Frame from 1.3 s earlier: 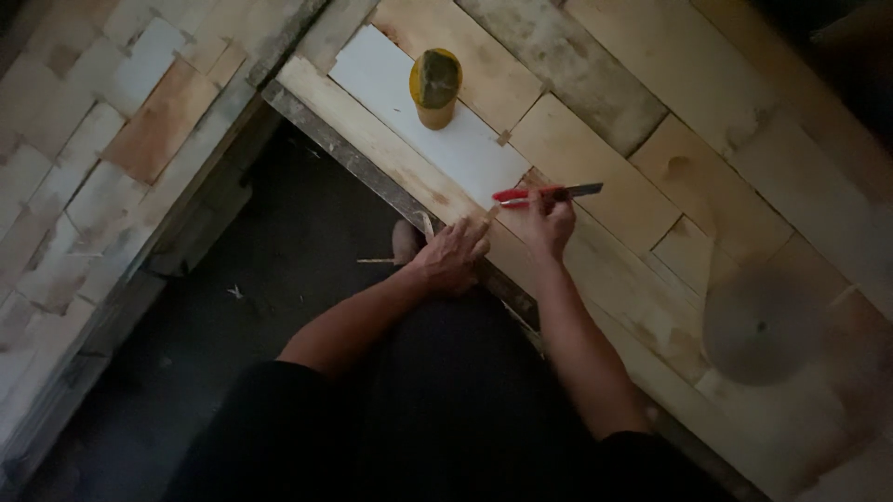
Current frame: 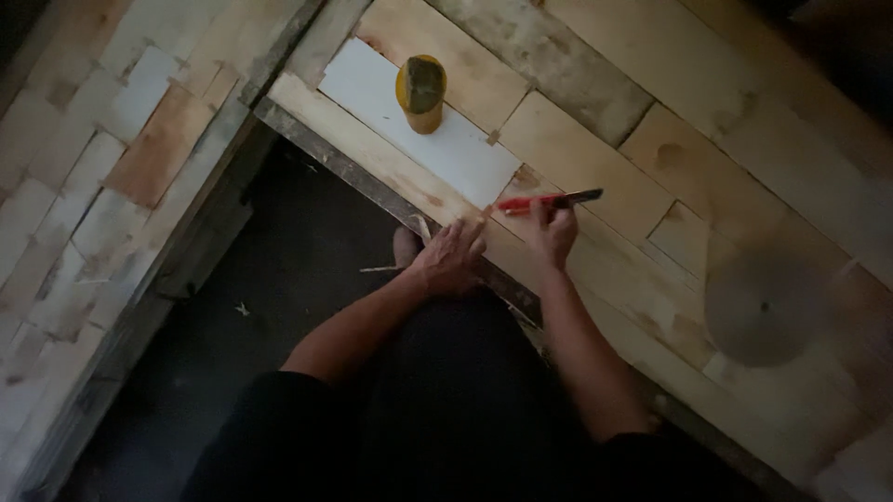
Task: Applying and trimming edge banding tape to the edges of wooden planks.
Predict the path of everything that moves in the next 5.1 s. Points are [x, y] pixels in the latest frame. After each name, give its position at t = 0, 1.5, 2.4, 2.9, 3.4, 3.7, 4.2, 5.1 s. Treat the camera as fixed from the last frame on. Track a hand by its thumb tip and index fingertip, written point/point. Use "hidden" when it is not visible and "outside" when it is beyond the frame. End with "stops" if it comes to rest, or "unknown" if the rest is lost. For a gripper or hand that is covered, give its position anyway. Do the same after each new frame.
red utility knife: [548, 201] [528, 207] [516, 213] [528, 212] [526, 208] [522, 213] [524, 207] [536, 207]
left hand: [478, 278]/[483, 243] [475, 281]/[474, 239] [465, 289]/[468, 246] stops
right hand: [535, 196]/[544, 199] [513, 207]/[519, 207] [502, 214]/[510, 213] [514, 212]/[520, 212] [511, 210]/[519, 210] [507, 215]/[516, 215] [510, 206]/[519, 205] [523, 201]/[525, 203]

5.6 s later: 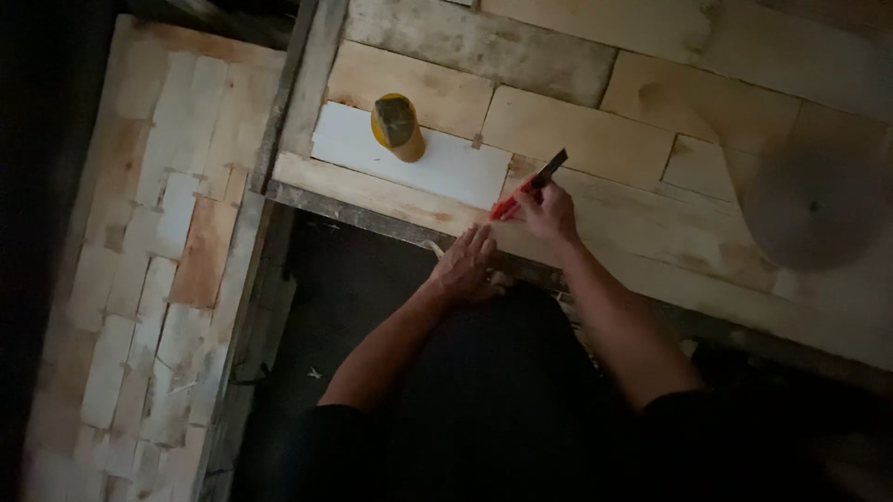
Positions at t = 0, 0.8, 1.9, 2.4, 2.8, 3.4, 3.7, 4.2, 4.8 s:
red utility knife: [530, 185] [520, 192] [569, 163] [641, 153] [665, 164] stops
left hand: [500, 277]/[491, 237] [497, 274]/[489, 239] [498, 281]/[492, 236] [498, 261]/[498, 238] [507, 274]/[504, 238] [509, 266]/[503, 233] [511, 270]/[505, 235] [517, 261]/[500, 217] [498, 223]/[489, 210]
right hand: [518, 192]/[524, 191] [510, 199]/[518, 199] [560, 163]/[573, 163] [641, 167]/[648, 168] [524, 196]/[528, 151] [509, 193]/[516, 150] [502, 195]/[505, 153] [503, 207]/[504, 170] [494, 205]/[495, 200]

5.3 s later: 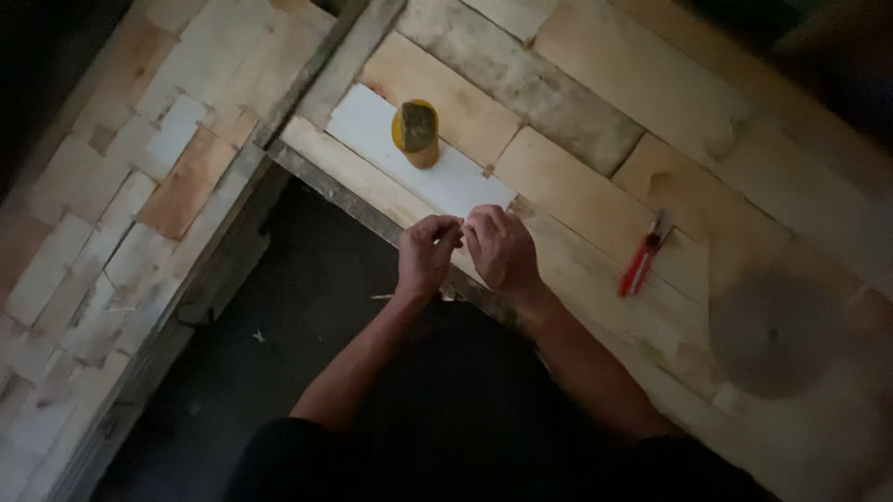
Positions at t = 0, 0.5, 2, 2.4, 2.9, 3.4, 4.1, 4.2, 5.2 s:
short strip of brown tape: [462, 224] [442, 171] [426, 174] [425, 169] [425, 170] [428, 194] [527, 233] [542, 234] [561, 209]
left hand: [459, 227]/[459, 221] [439, 181]/[436, 185] [424, 181]/[425, 188] [423, 187]/[421, 193] [423, 180]/[423, 191] [423, 215]/[428, 217] [518, 246]/[515, 251] [536, 249]/[529, 258] [565, 200]/[543, 225]
right hand: [466, 228]/[471, 221] [448, 165]/[456, 158] [421, 156]/[437, 121] [444, 128]/[441, 123] [414, 168]/[435, 128] [439, 156]/[460, 120] [537, 220]/[552, 202] [558, 223]/[574, 208] [568, 195]/[586, 185]

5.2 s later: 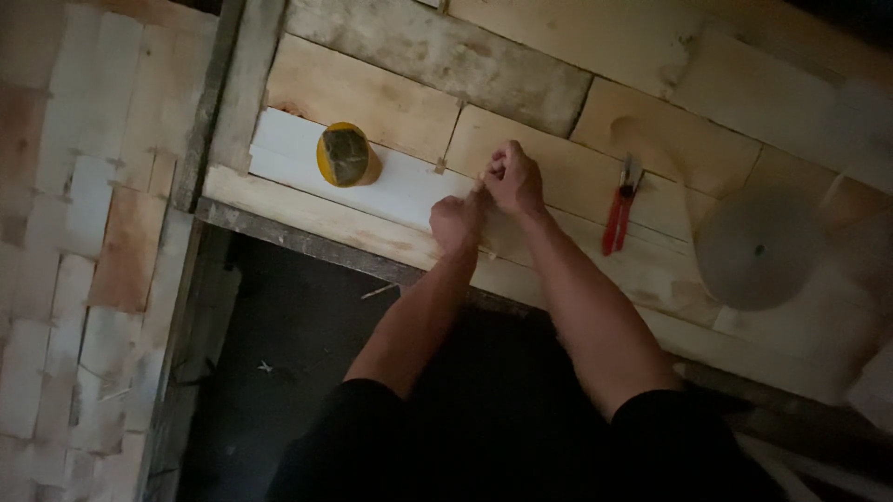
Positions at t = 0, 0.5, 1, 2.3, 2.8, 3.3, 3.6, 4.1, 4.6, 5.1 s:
red utility knife: [621, 206] [621, 206] [621, 206] [621, 206] [621, 206] [621, 206] [621, 206] [621, 200] [563, 203] [509, 195]
right hand: [482, 173]/[497, 157] [483, 173]/[496, 159] [482, 174]/[494, 158] [474, 179]/[506, 143] [478, 179]/[503, 137] [475, 173]/[505, 137] [490, 161]/[507, 140] [597, 237]/[646, 220] [570, 237]/[578, 211] [532, 219]/[526, 201]

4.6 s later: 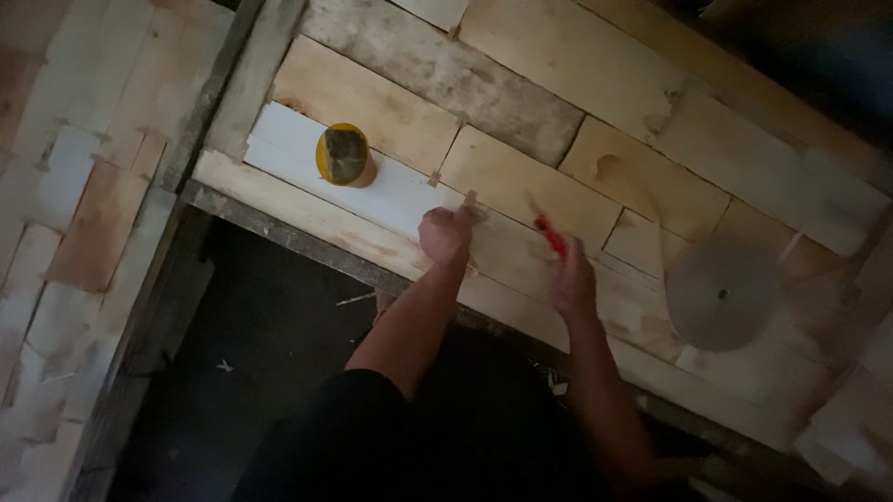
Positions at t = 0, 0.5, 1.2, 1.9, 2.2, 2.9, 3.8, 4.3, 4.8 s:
red utility knife: [548, 230] [497, 217] [498, 220] [494, 222] [493, 220] [497, 225] [497, 225] [495, 226] [536, 233]
right hand: [556, 259]/[565, 236] [522, 237]/[518, 221] [521, 240]/[515, 219] [519, 237]/[514, 219] [519, 237]/[513, 219] [524, 240]/[515, 224] [520, 259]/[518, 226] [527, 249]/[515, 224] [551, 255]/[552, 233]

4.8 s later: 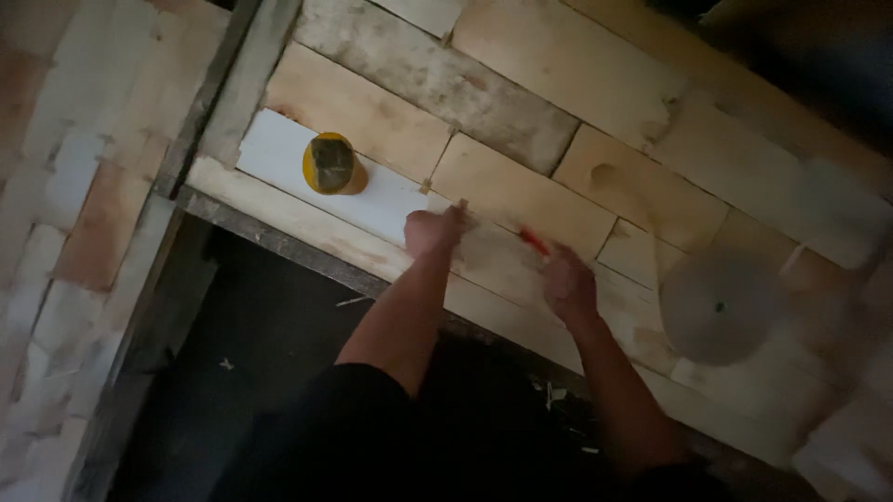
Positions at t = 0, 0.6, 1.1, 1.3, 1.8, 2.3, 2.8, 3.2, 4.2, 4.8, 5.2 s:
red utility knife: [532, 241] [565, 225] stops
short strip of brown tape: [460, 208] [455, 216] [456, 217] [456, 216] [435, 206] [454, 201] [457, 204] [457, 211] [457, 209] [462, 203] [463, 200]
left hand: [463, 204]/[450, 229] [447, 210]/[448, 230] [451, 212]/[450, 225] [449, 212]/[453, 224] [439, 206]/[431, 219] [454, 198]/[425, 181] [461, 198]/[423, 177] [460, 200]/[428, 170] [463, 205]/[428, 168] [464, 203]/[430, 166] [464, 201]/[425, 174]
right hand: [547, 263]/[548, 241] [532, 240]/[535, 224] [482, 220]/[465, 197] [481, 224]/[464, 199] [471, 220]/[475, 204] [492, 221]/[471, 192] [491, 220]/[468, 194] [484, 219]/[466, 192] [476, 212]/[469, 197] [468, 192]/[483, 189] [470, 193]/[484, 190]

